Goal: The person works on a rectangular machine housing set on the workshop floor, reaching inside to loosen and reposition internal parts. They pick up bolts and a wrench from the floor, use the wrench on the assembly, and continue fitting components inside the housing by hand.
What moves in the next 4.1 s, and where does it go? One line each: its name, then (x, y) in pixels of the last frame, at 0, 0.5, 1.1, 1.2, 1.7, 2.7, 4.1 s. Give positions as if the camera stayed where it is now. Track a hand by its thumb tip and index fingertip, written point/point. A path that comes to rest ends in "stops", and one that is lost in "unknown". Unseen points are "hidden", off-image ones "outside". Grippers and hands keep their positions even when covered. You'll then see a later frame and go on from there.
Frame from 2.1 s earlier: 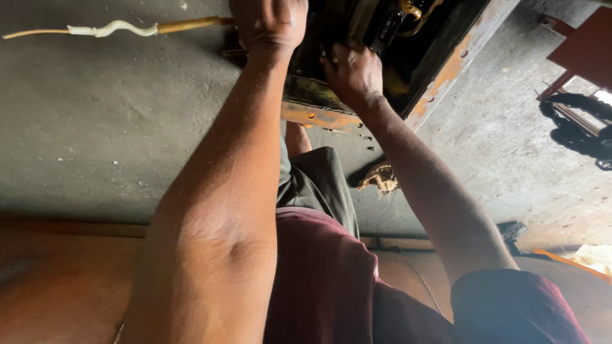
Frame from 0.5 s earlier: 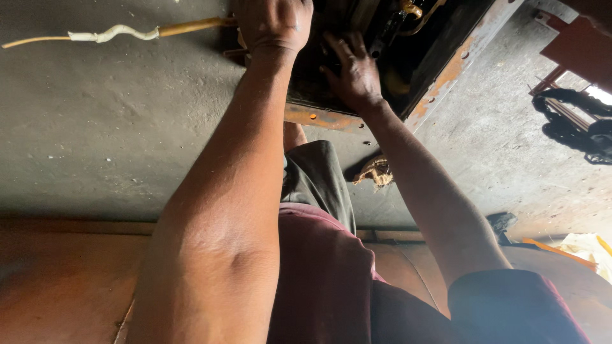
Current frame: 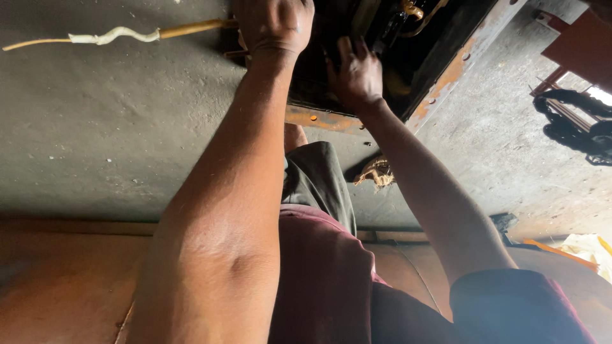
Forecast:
right hand: (325, 62)/(339, 46) (321, 57)/(325, 63) (309, 47)/(309, 30) (308, 44)/(309, 34) (313, 45)/(317, 34) (308, 44)/(313, 35) (308, 47)/(313, 37)

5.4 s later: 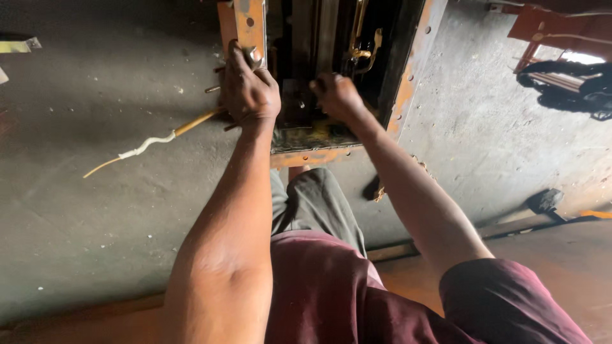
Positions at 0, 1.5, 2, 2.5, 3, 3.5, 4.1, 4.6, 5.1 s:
silver open-ended wrench: hidden (310, 94) (300, 93) (299, 97) (300, 98) (301, 99) (313, 92) (386, 153) (360, 217)
short shiny metal socket: (253, 56) (292, 105) (294, 104) (293, 107) hidden hidden hidden hidden hidden
left hand: (256, 64)/(231, 44) (292, 111)/(290, 102) (298, 108)/(297, 117) (299, 107)/(297, 116) (302, 104)/(298, 113) (296, 113)/(292, 112) (306, 131)/(305, 127) (262, 145)/(259, 144) (280, 179)/(282, 182)
right hand: (306, 86)/(315, 75) (331, 87)/(324, 86) (319, 81)/(319, 84) (316, 88)/(316, 88) (313, 98)/(320, 95) (316, 102)/(318, 99) (323, 93)/(332, 96) (386, 157)/(390, 160) (357, 221)/(360, 222)

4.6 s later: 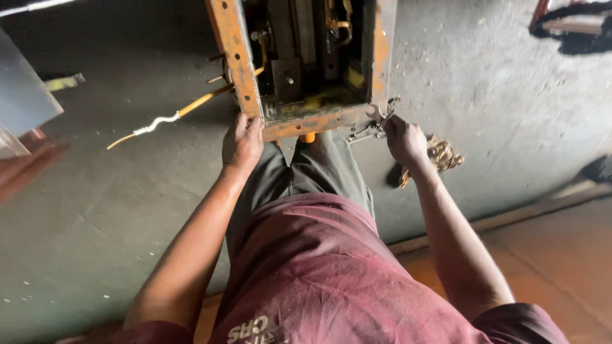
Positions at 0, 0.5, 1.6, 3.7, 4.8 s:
silver open-ended wrench: (382, 118) (371, 190) (340, 191) (354, 142) (345, 136)
left hand: (261, 125)/(258, 123) (284, 157)/(287, 160) (354, 174)/(344, 189) (362, 145)/(360, 144) (350, 139)/(348, 137)
right hand: (383, 122)/(388, 126) (368, 193)/(372, 195) (389, 227)/(385, 227) (360, 118)/(362, 120) (346, 116)/(348, 121)

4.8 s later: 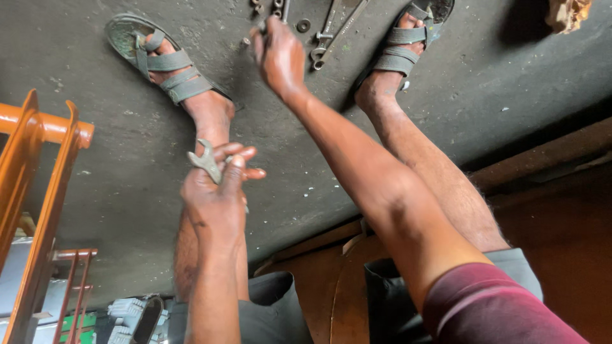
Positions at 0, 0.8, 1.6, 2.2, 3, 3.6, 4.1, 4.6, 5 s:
silver open-ended wrench: (214, 169) (210, 173) (231, 170) (253, 132) (255, 161) (251, 171) (270, 174) (211, 312) outside
left hand: (238, 159)/(236, 149) (218, 149)/(227, 149) (258, 157)/(260, 161) (269, 128)/(278, 122) (283, 168)/(266, 188) (275, 179)/(263, 193) (291, 181)/(287, 192) unknown
right hand: (249, 26)/(263, 31) (301, 52)/(311, 52) (308, 33)/(313, 19) (305, 111)/(310, 103) outside outside (393, 26)/(393, 22) outside outside

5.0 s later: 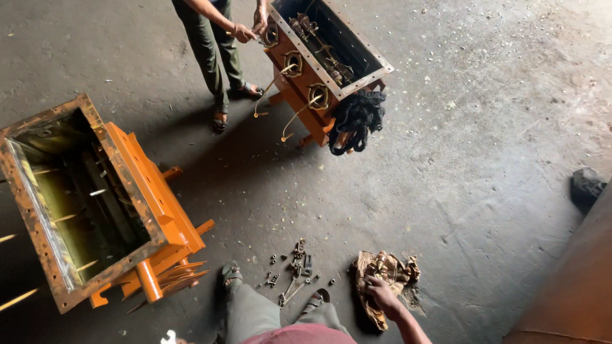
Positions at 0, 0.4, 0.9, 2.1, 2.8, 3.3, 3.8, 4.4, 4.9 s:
silver open-ended wrench: (169, 338) (181, 324) (187, 243) (166, 162) (140, 145) (106, 119) (74, 92) (96, 49) (77, 93)
steel bolt: hidden hidden hidden hidden hidden (97, 32) (30, 27) outside outside
left hand: (210, 326)/(209, 328) (196, 305)/(200, 303) (195, 239)/(200, 236) (165, 157)/(170, 154) (140, 136)/(145, 137) (100, 114)/(105, 113) (62, 101)/(61, 96) (85, 53)/(85, 57) (68, 95)/(67, 99)
right hand: (358, 284)/(355, 282) (391, 317)/(390, 320) (355, 273)/(353, 271) (289, 106)/(290, 109) (177, 55)/(179, 57) (97, 39)/(98, 42) (34, 33)/(36, 38) outside (4, 90)/(10, 97)

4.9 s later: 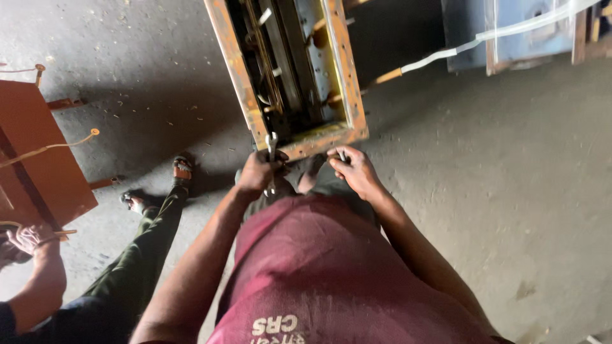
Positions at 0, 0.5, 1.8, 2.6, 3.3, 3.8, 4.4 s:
silver open-ended wrench: (272, 163) (294, 114) (292, 82) (280, 88) (287, 135) (286, 137) (288, 112)
steel bolt: (342, 156) (320, 87) (316, 79) (300, 80) (304, 65) (307, 53) (302, 105)
left hand: (281, 162)/(285, 159) (305, 114)/(305, 115) (297, 84)/(296, 85) (286, 87)/(291, 90) (291, 132)/(295, 140) (290, 134)/(294, 140) (286, 110)/(294, 104)
right hand: (330, 162)/(328, 156) (312, 92)/(316, 90) (306, 84)/(305, 80) (294, 84)/(293, 79) (292, 58)/(290, 52) (297, 60)/(296, 54) (297, 114)/(294, 102)

